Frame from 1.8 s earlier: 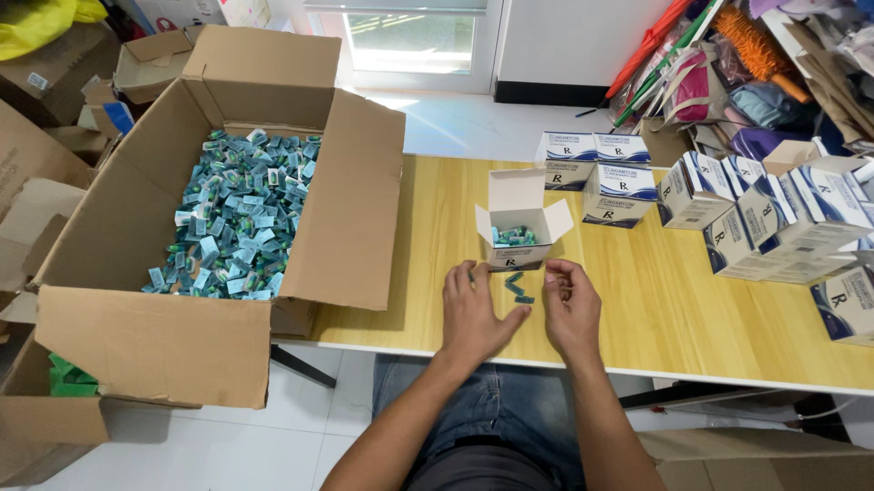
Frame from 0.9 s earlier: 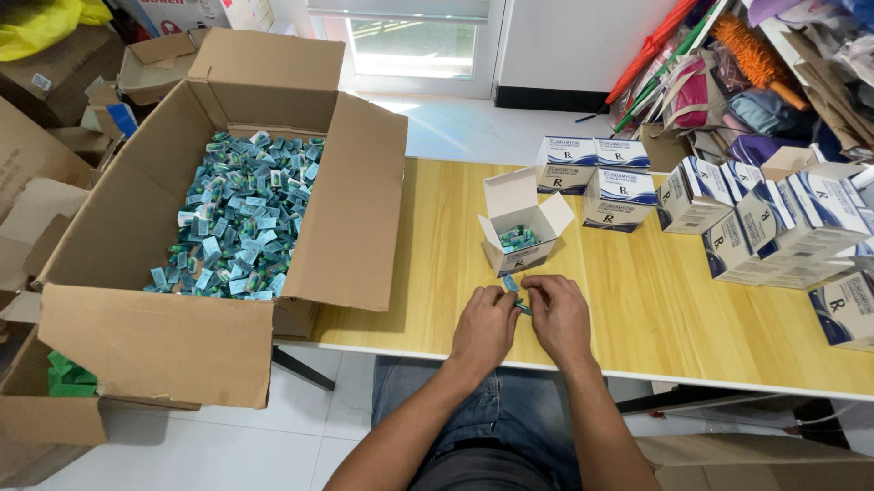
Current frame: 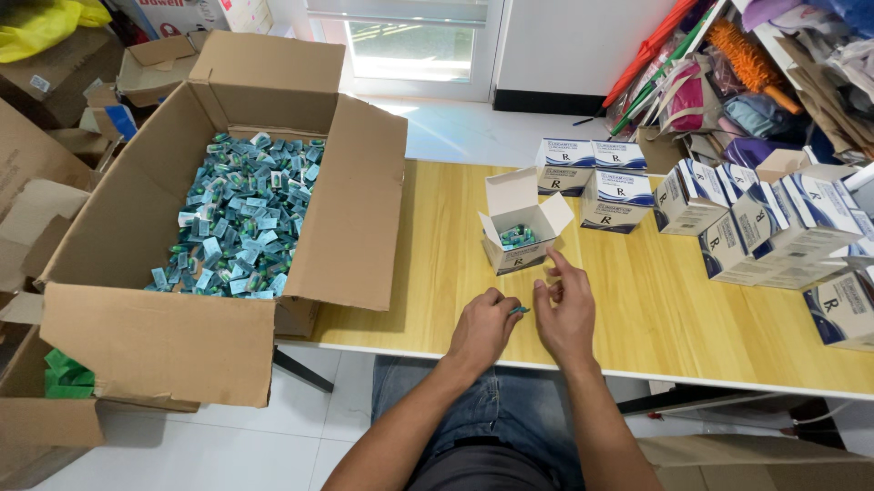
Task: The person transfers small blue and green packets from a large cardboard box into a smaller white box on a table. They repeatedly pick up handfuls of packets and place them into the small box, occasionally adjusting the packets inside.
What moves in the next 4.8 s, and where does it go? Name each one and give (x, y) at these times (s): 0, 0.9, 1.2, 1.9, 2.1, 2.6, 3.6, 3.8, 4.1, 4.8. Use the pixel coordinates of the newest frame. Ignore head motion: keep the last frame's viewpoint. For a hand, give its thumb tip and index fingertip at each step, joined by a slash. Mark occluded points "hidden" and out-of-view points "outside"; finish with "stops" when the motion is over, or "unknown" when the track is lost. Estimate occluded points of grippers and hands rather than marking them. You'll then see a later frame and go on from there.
small white medicine box: (519, 237) (527, 224) (530, 251) (569, 279) (570, 279) (564, 272) (550, 265) (546, 269) (512, 266) (513, 267)
large cardboard box of packets: (229, 225) (229, 225) (229, 225) (215, 216) (217, 215) (296, 238) (303, 225) stops
small blue-green packet: hidden hidden hidden (480, 227) (480, 227) (480, 227) (493, 231) (496, 233) (501, 234) hidden
left hand: (521, 316)/(518, 307) (543, 223)/(526, 218) (557, 253)/(528, 257) (336, 243)/(292, 228) (326, 241)/(295, 222) (399, 274)/(373, 241) (477, 235)/(481, 229) (480, 191)/(491, 171) (496, 239)/(494, 222) (366, 237)/(368, 227)
right hand: (540, 284)/(550, 250) (531, 279)/(564, 248) (521, 285)/(578, 238) (555, 310)/(572, 295) (557, 310)/(571, 294) (549, 303)/(564, 290) (539, 295)/(557, 285) (534, 299)/(551, 288) (494, 291)/(511, 276) (492, 291)/(506, 278)

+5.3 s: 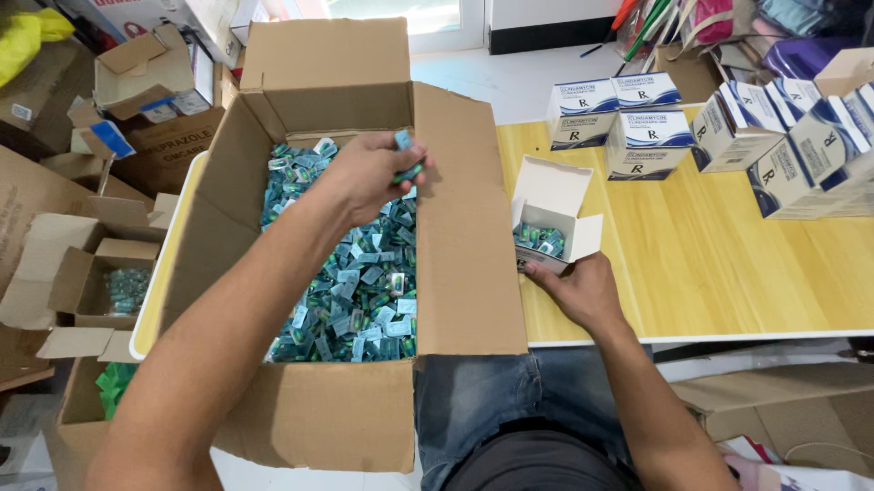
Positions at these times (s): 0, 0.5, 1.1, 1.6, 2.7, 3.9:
small white medicine box: (545, 237) (548, 215) (508, 242) (515, 239) stops
handful of blue-green packets: (407, 158) (461, 153) (490, 182) (498, 187) (495, 191) hidden
left hand: (421, 151)/(425, 158) (478, 152)/(479, 150) (500, 181)/(507, 175) (510, 192)/(509, 173) (526, 204)/(498, 186) (535, 173)/(506, 169)
right hand: (528, 268)/(544, 251) (531, 247)/(580, 212) (492, 275)/(513, 241) (498, 272)/(515, 245) (499, 271)/(516, 240) (500, 269)/(518, 237)

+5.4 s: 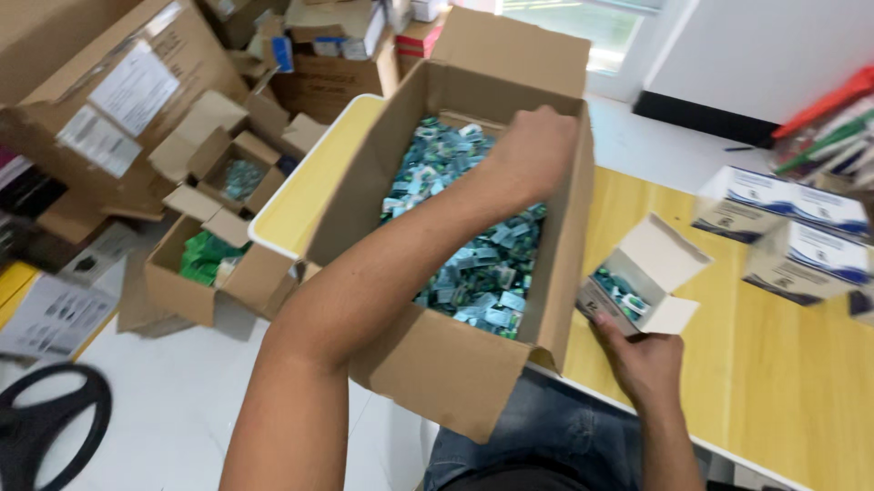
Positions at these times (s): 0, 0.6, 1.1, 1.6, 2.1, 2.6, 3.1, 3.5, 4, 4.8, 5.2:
small white medicine box: (627, 289) (622, 293) (648, 290) (647, 288) (649, 284) (644, 282) (641, 282) stops
handful of blue-green packets: hidden (628, 247) (660, 271) (646, 250) (648, 250) (650, 238) (634, 240) (637, 238) hidden hidden hidden
left hand: (557, 147)/(554, 146) (643, 268)/(647, 261) (655, 276)/(663, 263) (646, 261)/(650, 249) (646, 265)/(650, 255) (658, 255)/(667, 223) (654, 265)/(643, 248) (646, 251)/(649, 241) (672, 242)/(675, 222) (482, 264)/(490, 228) (482, 228)/(489, 202)
right hand: (599, 317)/(618, 308) (588, 319)/(605, 293) (603, 307)/(628, 288) (614, 310)/(685, 275) (681, 303)/(681, 287) (656, 301)/(680, 276) (656, 302)/(680, 276) (655, 302)/(682, 276) (656, 305)/(681, 280) stops

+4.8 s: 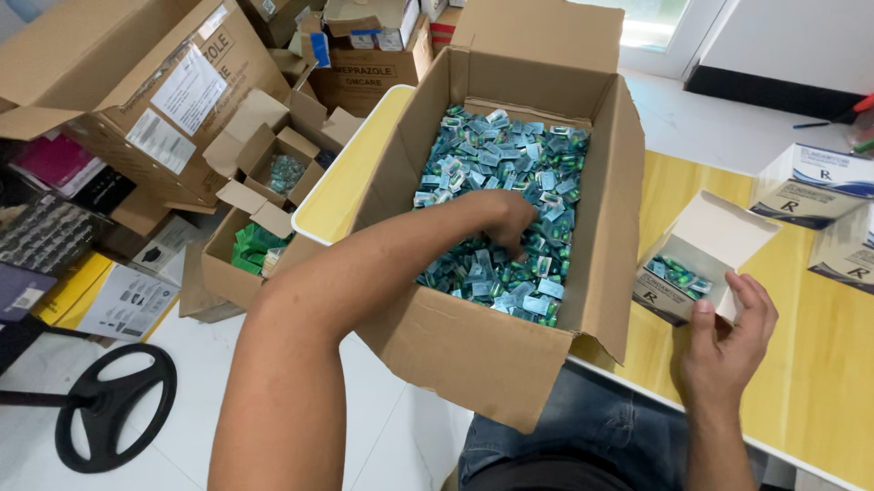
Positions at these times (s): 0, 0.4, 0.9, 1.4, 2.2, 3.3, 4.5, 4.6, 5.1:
handful of blue-green packets: hidden (520, 205) (602, 154) (703, 207) (704, 208) (698, 214) (703, 220) (698, 227) hidden
small blue-green packet: hidden hidden hidden hidden hidden hidden hidden (643, 294) (654, 315)
left hand: (519, 263)/(526, 225) (518, 226)/(525, 199) (623, 151)/(614, 160) (741, 206)/(733, 210) (738, 202)/(722, 210) (722, 222)/(720, 215) (713, 207)/(718, 209) (713, 206)/(718, 211) (718, 207)/(719, 199)
right hand: (700, 299)/(726, 280) (702, 304)/(731, 282) (708, 302)/(735, 277) (705, 301)/(733, 275) (706, 299)/(735, 273) (708, 300)/(736, 273) (707, 300)/(735, 273) (708, 300)/(737, 274) (646, 350)/(664, 319)

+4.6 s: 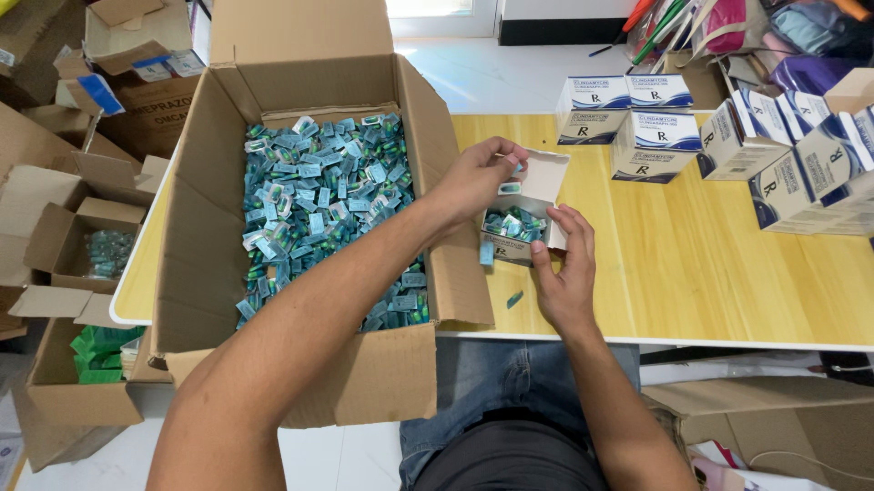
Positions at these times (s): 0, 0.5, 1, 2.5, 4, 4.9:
small blue-green packet: (515, 299) (515, 299) (507, 283) hidden hidden hidden
small blue-green packet: (486, 254) (501, 269) (505, 268) hidden hidden hidden
left hand: (517, 155)/(525, 158) (519, 156)/(520, 148) (518, 156)/(518, 150) (514, 160)/(513, 151) (528, 160)/(524, 161) (415, 107)/(401, 100)
right hand: (536, 241)/(550, 210) (507, 302)/(511, 270) (506, 287)/(511, 265) (453, 331)/(456, 278) (548, 245)/(549, 219) (486, 301)/(479, 273)

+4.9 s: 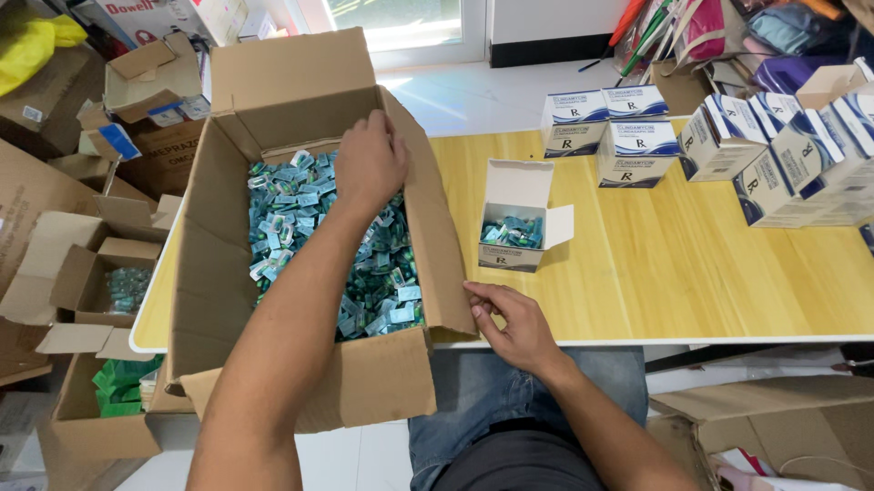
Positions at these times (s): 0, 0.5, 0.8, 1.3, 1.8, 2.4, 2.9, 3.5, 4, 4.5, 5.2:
handful of blue-green packets: hidden hidden hidden hidden (378, 147) (377, 119) (421, 125) (481, 174) stops
left hand: (400, 133)/(388, 127) (399, 218)/(398, 206) (413, 220)/(409, 200) (393, 220)/(393, 214) (378, 154)/(370, 139) (385, 119)/(379, 110) (437, 128)/(428, 117) (484, 180)/(486, 165) stops
right hand: (477, 309)/(469, 282) (480, 308)/(472, 280) (481, 309)/(473, 280) (481, 307)/(473, 279) (483, 306)/(473, 278) (483, 307)/(474, 279) (483, 307)/(474, 279) (478, 315)/(470, 279) (461, 337)/(455, 278) (473, 325)/(466, 271) (473, 319)/(467, 277)

